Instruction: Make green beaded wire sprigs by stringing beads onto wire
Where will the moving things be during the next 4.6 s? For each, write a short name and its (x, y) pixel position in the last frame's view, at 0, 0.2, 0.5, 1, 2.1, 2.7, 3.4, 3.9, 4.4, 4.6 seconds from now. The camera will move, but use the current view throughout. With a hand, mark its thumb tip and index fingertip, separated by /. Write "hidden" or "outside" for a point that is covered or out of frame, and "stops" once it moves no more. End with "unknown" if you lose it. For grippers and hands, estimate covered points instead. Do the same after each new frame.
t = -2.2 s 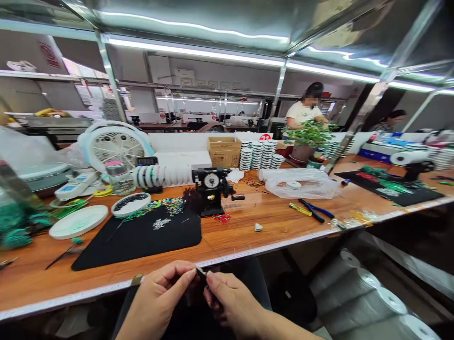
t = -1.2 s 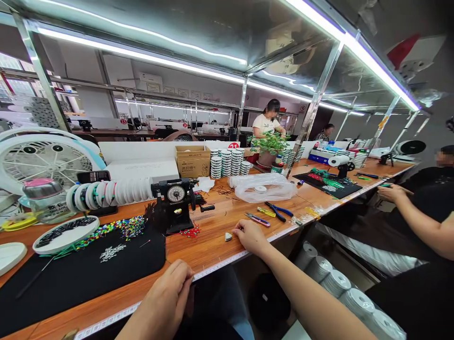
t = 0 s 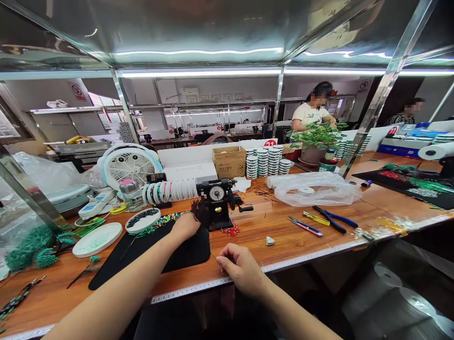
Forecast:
thin dark wire piece: hidden hidden hidden (200, 221) (187, 282) (181, 288) (185, 288) stops
left hand: (204, 220)/(199, 225) (202, 223)/(198, 228) (200, 226)/(198, 230) (203, 219)/(200, 224) (197, 306)/(200, 308) (181, 288)/(181, 297) (185, 291)/(183, 308) stops
right hand: (219, 257)/(221, 265) (220, 258)/(222, 266) (218, 260)/(221, 266) (219, 261)/(221, 269) (181, 292)/(184, 298) (183, 296)/(185, 306) (187, 295)/(189, 305) stops

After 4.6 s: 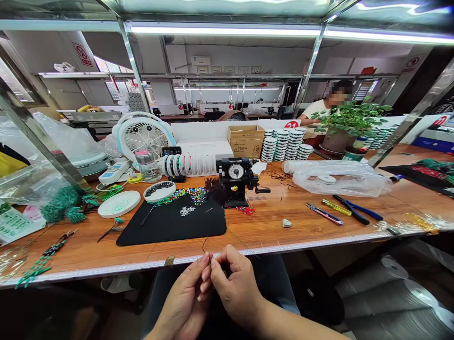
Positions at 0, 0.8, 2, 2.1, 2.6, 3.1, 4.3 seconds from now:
thin dark wire piece: (207, 253) (207, 253) (209, 254) (209, 254) (210, 259) (208, 263) (206, 268)
left hand: (207, 257)/(207, 272) (207, 254)/(207, 273) (208, 255)/(207, 275) (209, 256)/(208, 276) (214, 262)/(212, 278) (211, 265)/(210, 284) (211, 278)/(204, 304)
right hand: (211, 261)/(213, 271) (212, 260)/(215, 272) (211, 261)/(214, 273) (212, 258)/(215, 272) (216, 267)/(223, 280) (216, 267)/(223, 283) (206, 289)/(217, 296)

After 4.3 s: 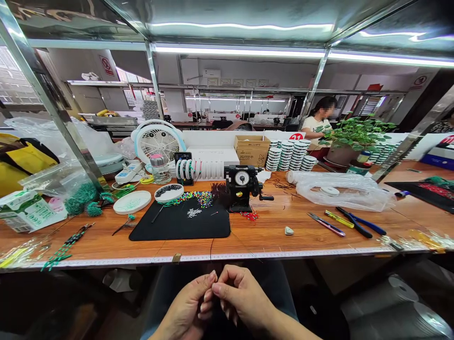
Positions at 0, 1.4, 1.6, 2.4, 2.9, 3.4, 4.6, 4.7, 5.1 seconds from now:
thin dark wire piece: (212, 264) (276, 247) (274, 231) (253, 229) (247, 234) (247, 235) (218, 244) stops
left hand: (217, 273)/(209, 298) (251, 219)/(250, 224) (258, 226)/(254, 231) (242, 237)/(241, 239) (245, 249)/(239, 247) (240, 246)/(235, 255) (222, 245)/(220, 245) (221, 246)/(220, 246) (218, 245)/(218, 242)
right hand: (212, 283)/(221, 292) (270, 252)/(271, 267) (266, 234)/(264, 247) (248, 236)/(248, 245) (242, 242)/(239, 250) (241, 240)/(240, 250) (257, 261)/(249, 253) (260, 268)/(251, 264) (257, 259)/(248, 255)

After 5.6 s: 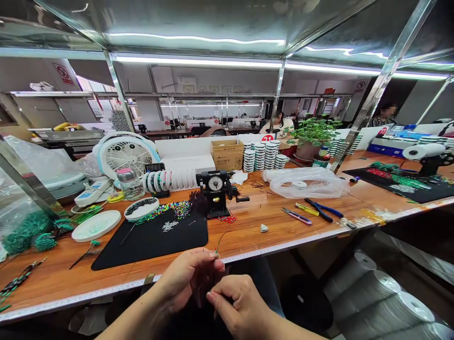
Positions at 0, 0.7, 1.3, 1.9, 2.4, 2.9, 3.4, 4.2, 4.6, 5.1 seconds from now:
thin dark wire piece: (217, 248) (213, 254) (204, 245) (202, 245) (201, 245) (200, 233) (200, 235) (199, 239) (193, 243) (193, 239)
left hand: (216, 255)/(216, 260) (216, 253)/(213, 256) (206, 248)/(206, 256) (200, 246)/(214, 240) (201, 241)/(200, 247) (198, 242)/(203, 246) (193, 248)/(204, 248) (191, 250)/(203, 245) (191, 238)/(190, 245) (192, 242)/(192, 247)
right hand: (212, 297)/(218, 322) (215, 246)/(213, 259) (213, 260)/(204, 258) (208, 227)/(207, 233) (203, 251)/(201, 256) (203, 225)/(204, 227) (203, 235)/(196, 239) (201, 230)/(196, 235) (192, 249)/(196, 253) (193, 253)/(193, 259)

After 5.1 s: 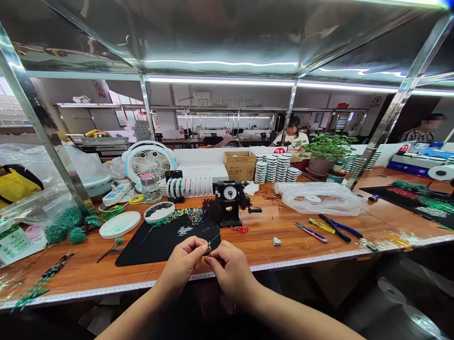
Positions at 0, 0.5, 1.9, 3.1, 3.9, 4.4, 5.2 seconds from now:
thin dark wire piece: (211, 244) (213, 240) (216, 245) (219, 241) (221, 251) (226, 244) (227, 244)
left hand: (210, 245)/(209, 251) (210, 249)/(215, 251) (216, 240)/(216, 247) (218, 239)/(220, 238) (224, 238)/(223, 242) (226, 246)/(228, 248) (224, 242)/(221, 235)
right hand: (210, 256)/(209, 263) (215, 234)/(215, 237) (222, 243)/(217, 248) (223, 241)/(218, 244) (225, 246)/(226, 255) (228, 240)/(229, 249) (229, 246)/(226, 254)

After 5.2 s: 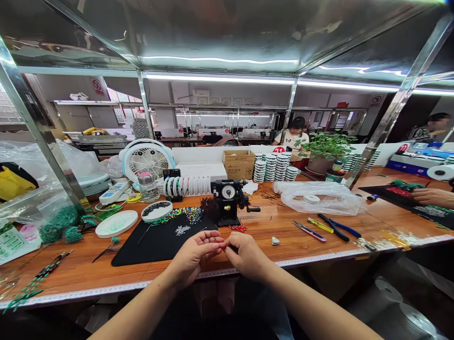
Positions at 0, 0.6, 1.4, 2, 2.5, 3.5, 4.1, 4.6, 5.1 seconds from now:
thin dark wire piece: (225, 245) (221, 240) (222, 244) (223, 241) (218, 243) (212, 243) (212, 244) (216, 244) (218, 239)
left hand: (221, 242)/(219, 235) (222, 238)/(218, 241) (223, 249)/(219, 253) (221, 246)/(228, 245) (218, 243)/(218, 246) (215, 248)/(220, 253) (214, 249)/(217, 259) (211, 251)/(219, 250) (214, 246)/(220, 248)
right hand: (226, 246)/(223, 254) (224, 252)/(219, 257) (223, 249)/(224, 256) (224, 243)/(222, 251) (222, 249)/(222, 250) (218, 240)/(213, 244) (217, 245)/(211, 250) (219, 239)/(219, 241) (221, 232)/(220, 236)

